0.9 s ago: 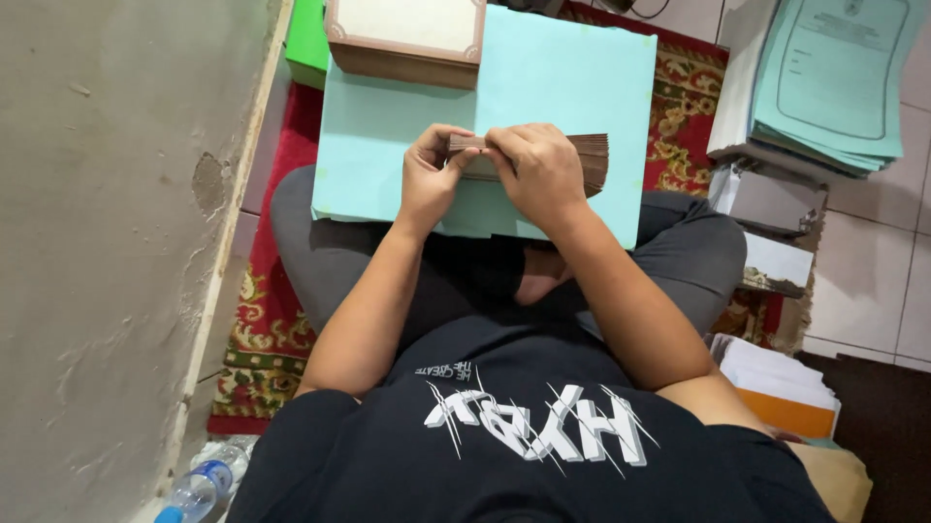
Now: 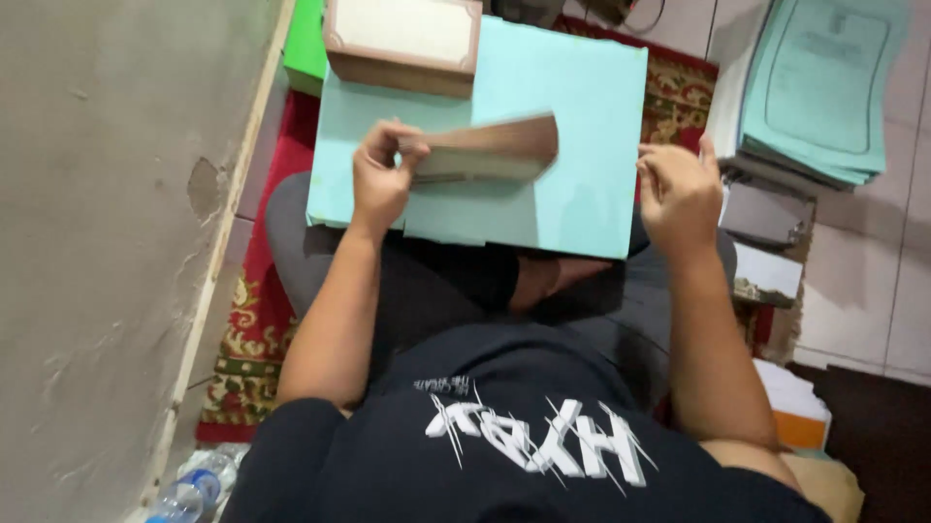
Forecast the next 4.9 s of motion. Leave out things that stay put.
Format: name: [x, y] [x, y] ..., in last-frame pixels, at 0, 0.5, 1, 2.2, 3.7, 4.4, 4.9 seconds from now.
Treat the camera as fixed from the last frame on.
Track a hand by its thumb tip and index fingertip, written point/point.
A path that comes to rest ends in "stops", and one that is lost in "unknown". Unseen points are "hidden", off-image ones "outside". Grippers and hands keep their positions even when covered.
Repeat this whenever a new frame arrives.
thin stack of brown-bordered cream envelopes: [482, 150] [482, 177] [515, 69] [403, 60] [496, 168] [499, 162] [503, 173]
thick stack of brown-bordered cream envelopes: [402, 41] [402, 41] [402, 41] hidden [498, 135] [499, 135] [508, 138]
left hand: [431, 145]/[420, 138] [454, 169]/[444, 154] [482, 157]/[442, 126] [360, 54]/[338, 39] [460, 192]/[434, 129] [474, 181]/[440, 136] [475, 204]/[455, 178]
right hand: [639, 164]/[641, 166] [529, 183]/[539, 184] [519, 140]/[521, 126] [444, 79]/[445, 61] [521, 168]/[567, 76] [535, 189]/[555, 120] [571, 221]/[616, 92]

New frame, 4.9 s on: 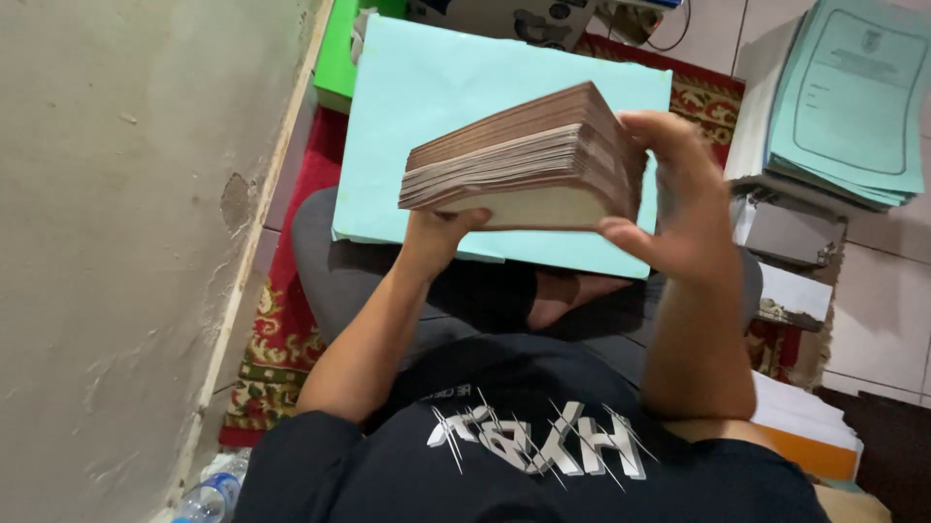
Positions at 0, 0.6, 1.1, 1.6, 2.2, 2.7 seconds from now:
thick stack of brown-bordered cream envelopes: [521, 157] [513, 126] [553, 154] [565, 166] [557, 151] [548, 141]
left hand: [490, 218]/[471, 192] [511, 204]/[491, 164] [539, 192]/[519, 138] [568, 201]/[529, 156] [544, 190]/[517, 155] [499, 160]/[510, 143]
right hand: [580, 237]/[624, 115] [509, 191]/[556, 152] [535, 201]/[568, 156] [556, 196]/[558, 195] [551, 180]/[553, 169] [532, 172]/[551, 146]

